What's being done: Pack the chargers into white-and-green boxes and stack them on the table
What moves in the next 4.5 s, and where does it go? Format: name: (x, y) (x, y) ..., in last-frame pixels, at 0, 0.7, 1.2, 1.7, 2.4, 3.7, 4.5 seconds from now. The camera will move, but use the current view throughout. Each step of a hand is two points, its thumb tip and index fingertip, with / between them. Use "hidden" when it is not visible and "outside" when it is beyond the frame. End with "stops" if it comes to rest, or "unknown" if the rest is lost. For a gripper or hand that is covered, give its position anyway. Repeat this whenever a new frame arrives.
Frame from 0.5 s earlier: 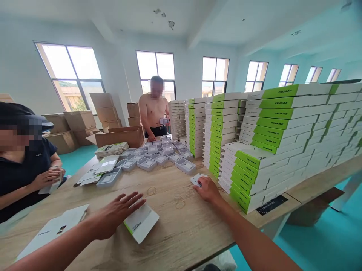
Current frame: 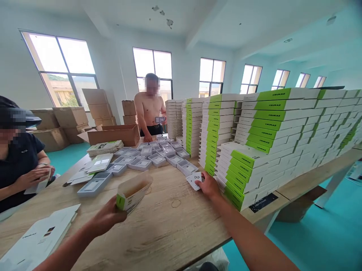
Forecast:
white-and-green charger box: (134, 192) (148, 206) (147, 205) (138, 198) (138, 205) (141, 226) outside
white instruction card: (195, 180) (155, 217) (157, 202) hidden hidden hidden hidden
plastic tray with charger: (187, 168) (187, 168) (187, 168) (181, 166) (173, 241) hidden hidden
left hand: (127, 214)/(138, 191) (144, 215)/(148, 192) (142, 214)/(146, 190) (134, 210)/(137, 187) (133, 219)/(137, 191) (143, 237)/(151, 215) (130, 268)/(139, 265)
right hand: (197, 181)/(199, 174) (146, 209)/(154, 208) (151, 195)/(159, 192) (181, 168)/(183, 155) (179, 222)/(183, 216) (160, 234)/(172, 192) (172, 254)/(165, 255)

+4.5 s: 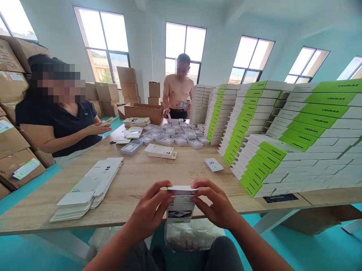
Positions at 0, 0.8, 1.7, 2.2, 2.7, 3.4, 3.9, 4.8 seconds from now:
white-and-green charger box: (180, 203) (181, 204) (278, 143) (275, 140) stops
white-and-green charger box: (160, 150) (160, 150) (160, 150) (162, 147) (161, 154) (160, 164) (169, 170) (158, 157)
white instruction card: (213, 164) (213, 164) (213, 164) (213, 164) (212, 161) (215, 151) (185, 177) hidden
left hand: (167, 197)/(173, 197) (171, 198)/(178, 193) (198, 206)/(205, 198) (166, 158)/(172, 147) unknown
right hand: (197, 199)/(193, 197) (191, 203)/(188, 201) (279, 142)/(282, 138) (204, 194)/(202, 190) (211, 166)/(212, 165) (218, 152)/(217, 157) (188, 168)/(189, 177) (189, 144)/(191, 143)

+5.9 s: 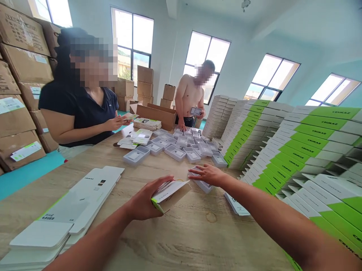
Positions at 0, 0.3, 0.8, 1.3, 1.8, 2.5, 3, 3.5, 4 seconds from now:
white-and-green charger box: (170, 195) (171, 195) (167, 197) (176, 207) (186, 219) outside stops
plastic tray with charger: (203, 183) (205, 180) (201, 180) (212, 226) hidden hidden hidden hidden hidden
left hand: (164, 211)/(173, 178) (166, 209)/(174, 178) (163, 209)/(173, 178) (174, 222)/(189, 193) (192, 257)/(201, 220) outside outside outside outside
right hand: (204, 179)/(189, 178) (211, 178)/(194, 167) (210, 186)/(198, 172) (228, 261)/(216, 210) outside/(258, 225) outside outside outside outside

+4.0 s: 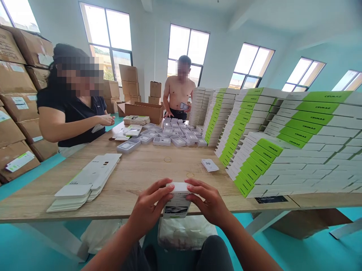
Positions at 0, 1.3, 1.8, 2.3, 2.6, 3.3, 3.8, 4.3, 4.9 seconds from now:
white-and-green charger box: (178, 199) (194, 209) (222, 186) (267, 138) (270, 138) (276, 137) stops
plastic tray with charger: (128, 145) (128, 145) (128, 145) (128, 145) (128, 145) (134, 143) (152, 151) stops
white-and-green charger box: (90, 175) (90, 175) (90, 175) (90, 175) (90, 175) (90, 175) (90, 175) (100, 164) (154, 194)
left hand: (168, 195)/(176, 189) (181, 212)/(195, 202) unknown
right hand: (189, 198)/(185, 191) (200, 234)/(203, 196) (235, 211)/(249, 184) (255, 150)/(256, 145) (177, 187)/(176, 189) (170, 173)/(168, 176) (171, 172)/(168, 176) (170, 172)/(170, 175) (175, 178)/(169, 189)

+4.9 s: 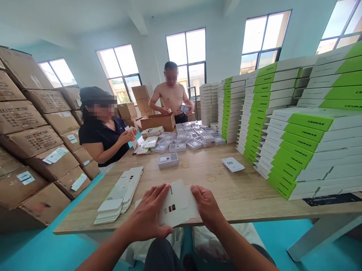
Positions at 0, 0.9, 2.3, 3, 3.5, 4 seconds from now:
white-and-green charger box: (173, 205) (182, 194) (196, 193) (195, 202) (195, 205) (189, 198)
left hand: (167, 231)/(170, 184) (181, 212)/(183, 192) (188, 217)/(192, 172) (194, 215)/(202, 195) (182, 209)/(190, 216) (183, 206)/(198, 193)
right hand: (192, 185)/(189, 197) (207, 191)/(196, 188) (219, 179)/(196, 183) (195, 195)/(199, 207) (197, 207)/(202, 216) (206, 213)/(203, 198)

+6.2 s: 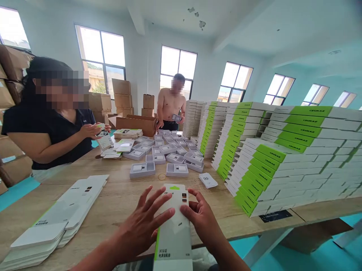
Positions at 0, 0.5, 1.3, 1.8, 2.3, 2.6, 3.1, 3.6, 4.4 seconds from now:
white-and-green charger box: (174, 226) (150, 181) (156, 179) (153, 176) (152, 177) (152, 177) (156, 182) (159, 186) (139, 194)
white instruction card: (208, 180) (203, 177) (167, 189) hidden hidden hidden hidden hidden (202, 223)
plastic tray with charger: (177, 170) (177, 170) (177, 170) (177, 170) (177, 169) (176, 170) (171, 201) (181, 198) (181, 198)
left hand: (157, 217)/(174, 208) (153, 183)/(152, 175) (150, 184)/(152, 176) (148, 182)/(150, 173) (149, 184)/(150, 174) (149, 183)/(151, 174) (151, 187)/(154, 177) (148, 190)/(157, 184) (142, 210)/(167, 189)
right hand: (179, 205)/(182, 192) (203, 183)/(206, 182) (168, 187)/(168, 192) (180, 177)/(177, 166) (180, 181)/(182, 165) (178, 177)/(182, 165) (168, 212)/(170, 197) (156, 197)/(149, 186) (208, 220)/(205, 218)

